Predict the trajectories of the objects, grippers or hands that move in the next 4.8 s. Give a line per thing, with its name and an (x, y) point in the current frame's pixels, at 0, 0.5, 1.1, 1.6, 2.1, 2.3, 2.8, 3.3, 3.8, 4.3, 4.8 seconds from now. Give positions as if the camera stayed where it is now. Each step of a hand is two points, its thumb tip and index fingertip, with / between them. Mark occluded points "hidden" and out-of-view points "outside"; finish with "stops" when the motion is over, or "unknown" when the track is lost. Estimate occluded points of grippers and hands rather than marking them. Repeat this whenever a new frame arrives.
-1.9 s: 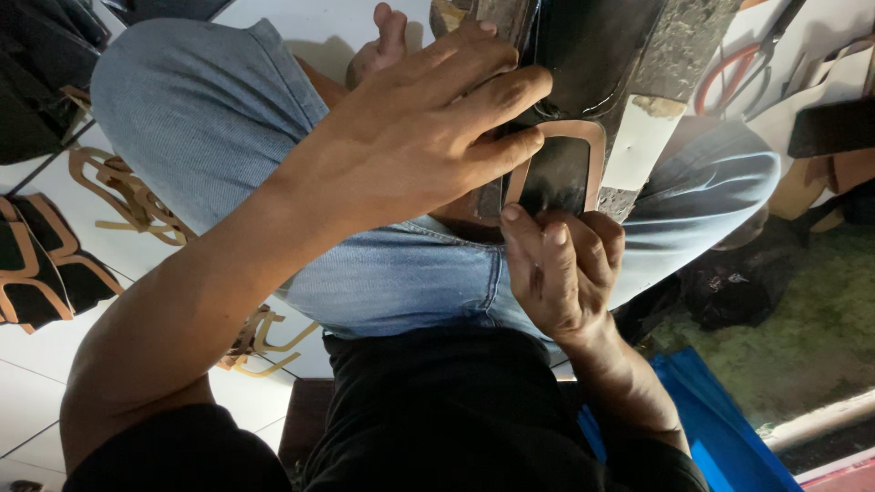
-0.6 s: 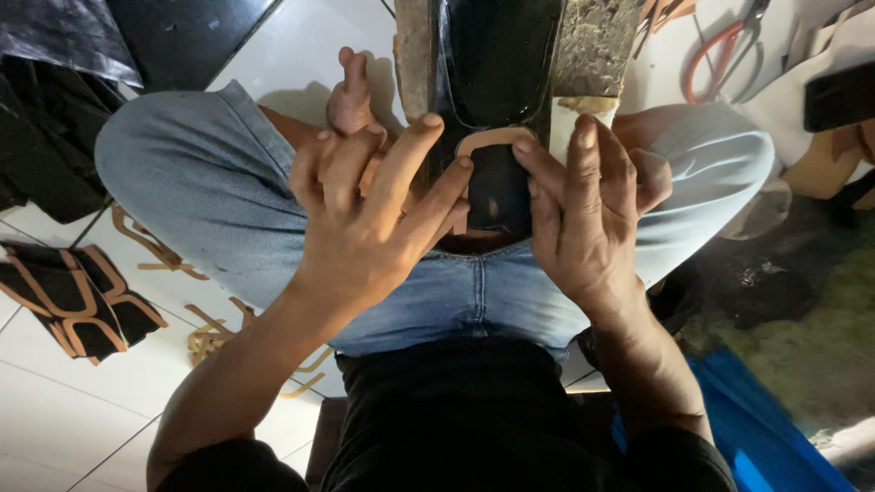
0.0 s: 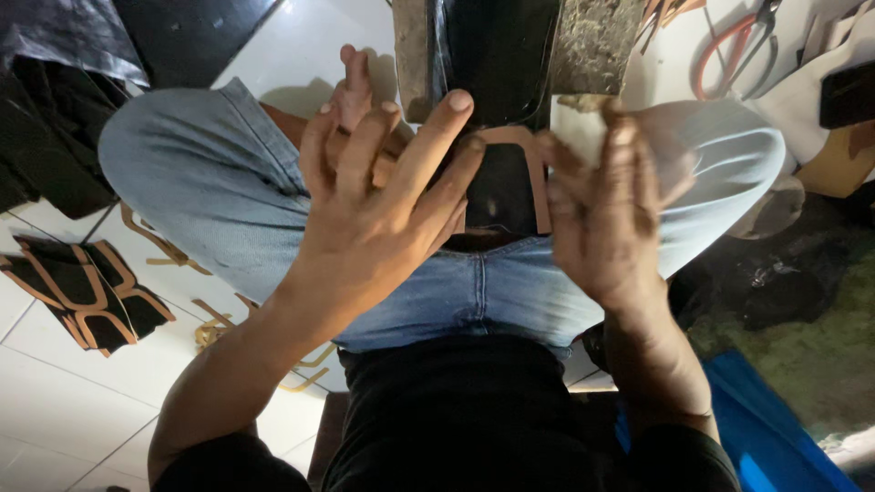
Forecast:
left hand: (447, 202)/(463, 161) (460, 215)/(457, 183) (577, 439)/(625, 348) (587, 438)/(612, 317) (537, 381)/(536, 293) (530, 378)/(522, 297) (186, 289)/(199, 290) (273, 326)/(260, 326) (286, 305)/(277, 303) (227, 346)/(226, 341) (243, 335)/(236, 332)
right hand: (560, 169)/(633, 115) (564, 189)/(616, 151) (602, 300)/(696, 238) (539, 255)/(588, 180) (573, 208)/(619, 143) (598, 214)/(648, 156) unknown

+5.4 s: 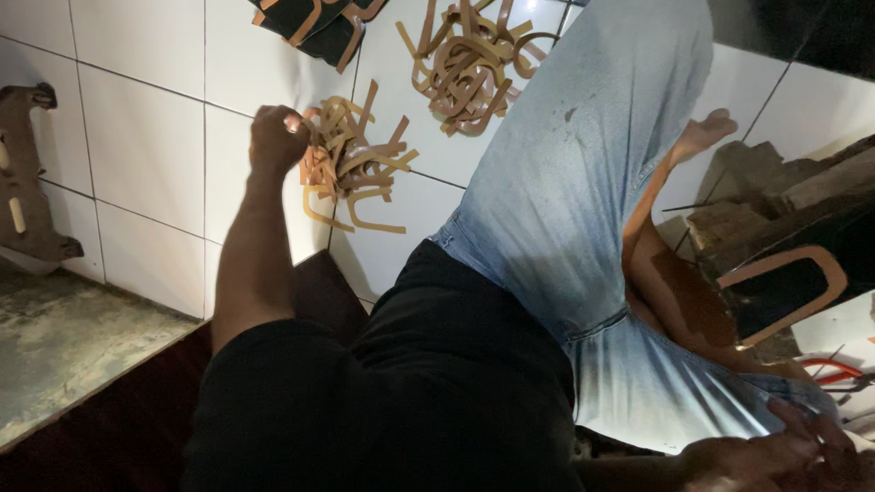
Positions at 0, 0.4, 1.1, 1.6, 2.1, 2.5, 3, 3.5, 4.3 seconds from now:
long tan U-shaped leather strip: (304, 122) (290, 127) (237, 107) (437, 198) (866, 395) (860, 429) (817, 393) outside outside
left hand: (306, 120)/(297, 115) (292, 124)/(280, 105) (242, 118)/(241, 108) (414, 110)/(439, 61) (836, 424)/outside (842, 421)/outside (809, 377)/(817, 372) outside outside
right hand: (804, 443)/(841, 432) (795, 434)/(819, 426) (796, 426)/(844, 428) (730, 395)/(830, 401) (828, 419)/outside outside (858, 422)/(867, 408) outside outside

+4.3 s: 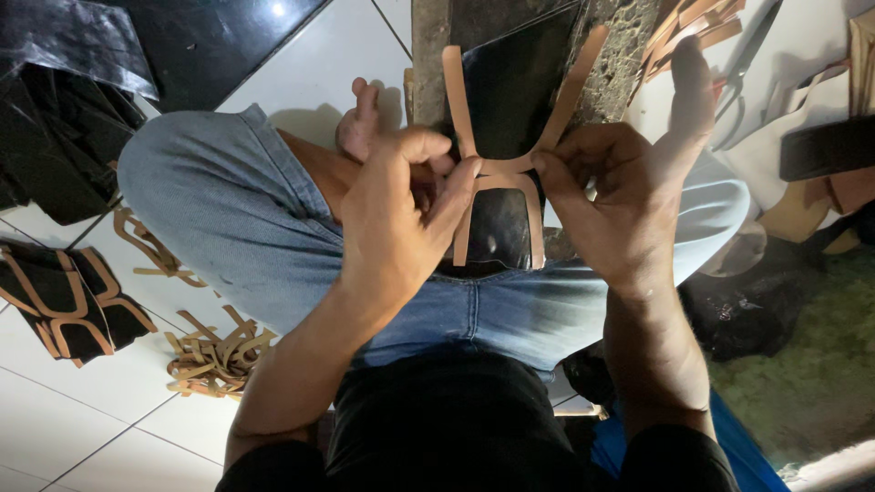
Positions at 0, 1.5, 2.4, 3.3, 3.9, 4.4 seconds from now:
long tan U-shaped leather strip: (503, 165) (506, 166) (530, 154) (536, 139) (544, 123) (548, 105)
left hand: (478, 172)/(452, 157) (496, 207)/(510, 173) (499, 197)/(520, 158) (501, 202)/(506, 184) (503, 204)/(512, 185) (518, 197)/(507, 197)
right hand: (544, 161)/(691, 69) (573, 115)/outside (547, 79)/(591, 11) (566, 40)/(574, 34) (568, 28)/(579, 28) (566, 36)/(579, 40)

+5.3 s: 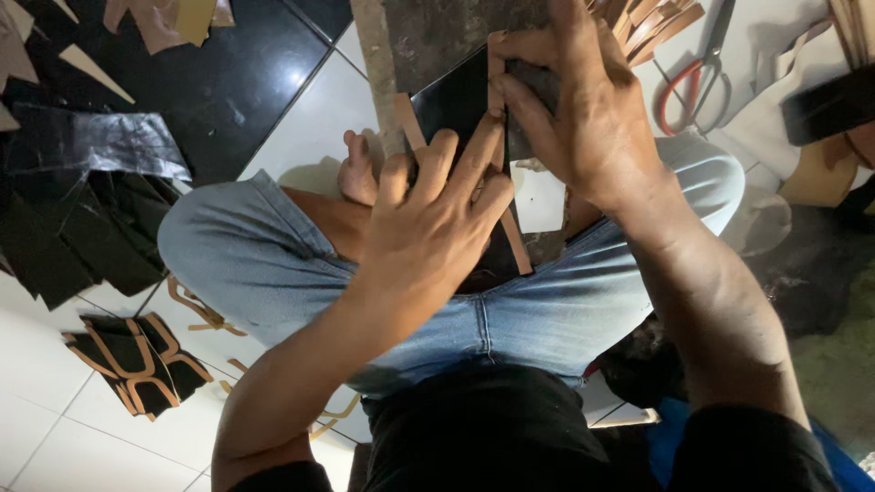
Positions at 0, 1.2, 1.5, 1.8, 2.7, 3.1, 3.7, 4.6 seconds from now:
long tan U-shaped leather strip: (495, 104) (430, 178) (427, 176) (419, 174) (417, 175) (464, 171) stops
left hand: (486, 197)/(478, 185) (420, 84)/(412, 82) (422, 87)/(411, 85) (423, 89)/(413, 84) (421, 75)/(409, 67) (435, 184)/(442, 148) (436, 165)/(430, 120) (444, 214)/(453, 180)
right hand: (514, 85)/outside (470, 196)/(459, 148) (465, 196)/(453, 150) (463, 199)/(451, 153) (461, 199)/(451, 153) (461, 198)/(462, 148) (469, 201)/(472, 152) (491, 206)/(499, 159)

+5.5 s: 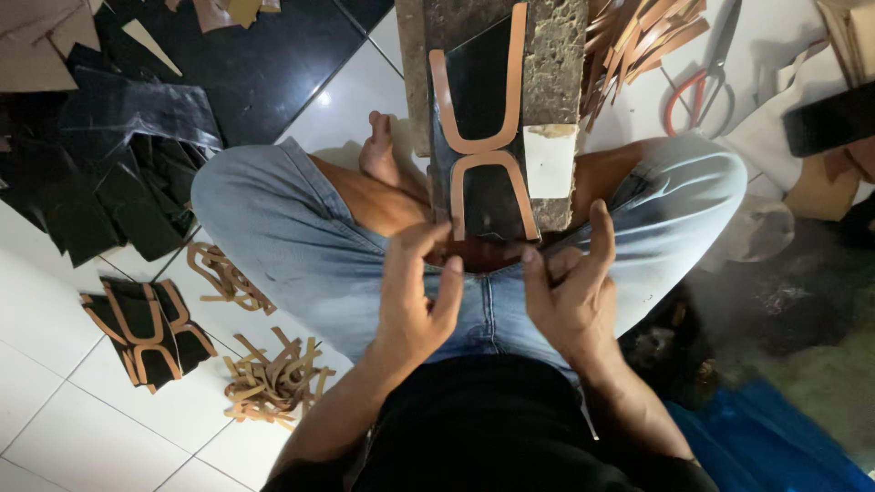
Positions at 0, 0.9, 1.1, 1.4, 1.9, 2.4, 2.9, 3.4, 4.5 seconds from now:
glossy black leather panel: (480, 133) (552, 221) (534, 215) (513, 208) (508, 205) (511, 207) (510, 214) (488, 193) (452, 167)
short tan U-shaped leather strip: (485, 159) (567, 229) (545, 214) (529, 212) (523, 206) (529, 208) (529, 219) (510, 197) (466, 185)
long tan U-shaped leather strip: (481, 144) (568, 224) (539, 214) (517, 214) (508, 210) (511, 212) (509, 218) (486, 194) (444, 180)
left hand: (456, 260)/(443, 225) (546, 241)/(540, 250) (528, 241)/(522, 238) (472, 229)/(474, 222) (500, 232)/(493, 207) (503, 229)/(499, 216) (507, 225)/(484, 199) (498, 209)/(474, 201) (321, 202)/(346, 154)
right hand: (536, 252)/(607, 207) (650, 283)/(707, 215) (598, 258)/(674, 193) (596, 240)/(688, 160) (557, 244)/(610, 170) (542, 233)/(581, 185) (535, 244)/(577, 190) (548, 237)/(611, 170) (574, 188)/(646, 69)

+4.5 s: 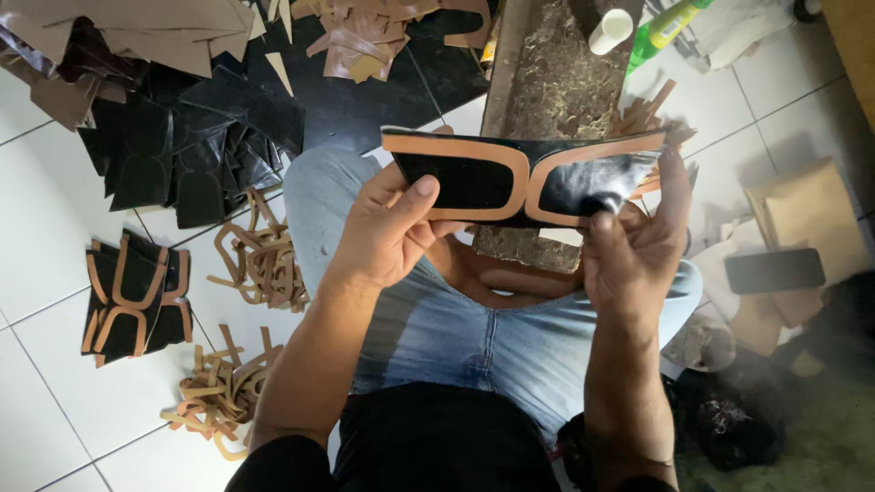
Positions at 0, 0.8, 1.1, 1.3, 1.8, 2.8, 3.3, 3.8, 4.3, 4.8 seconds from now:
glossy black leather panel: (522, 179) (485, 189) (474, 202) (470, 206) (147, 254) (131, 331) stops
short tan U-shaped leather strip: (535, 187) (494, 196) (483, 208) (478, 212) (126, 262) (131, 335) stops
long tan U-shaped leather strip: (520, 182) (481, 192) (471, 206) (468, 210) (143, 260) (131, 331) stops
glossy black leather panel: hidden hidden hidden hidden hidden (208, 202) (245, 127) (193, 154) (408, 178) (421, 182)
left hand: (424, 181)/(448, 156) (376, 188)/(414, 174) (363, 194)/(407, 173) (361, 201)/(405, 179) (82, 318)/(101, 277) (212, 191)/(190, 197) (235, 137)/(209, 146) (225, 173)/(168, 147) (408, 186)/(409, 154) (416, 176)/(424, 150)
right hand: (602, 214)/(655, 152) (595, 196)/(614, 150) (583, 194)/(587, 145) (575, 189)/(575, 145) (617, 192)/(602, 193) (664, 240)/(660, 235) (660, 264)/(680, 244) (589, 89)/(597, 46) (604, 64)/(592, 42) (609, 62)/(597, 58)

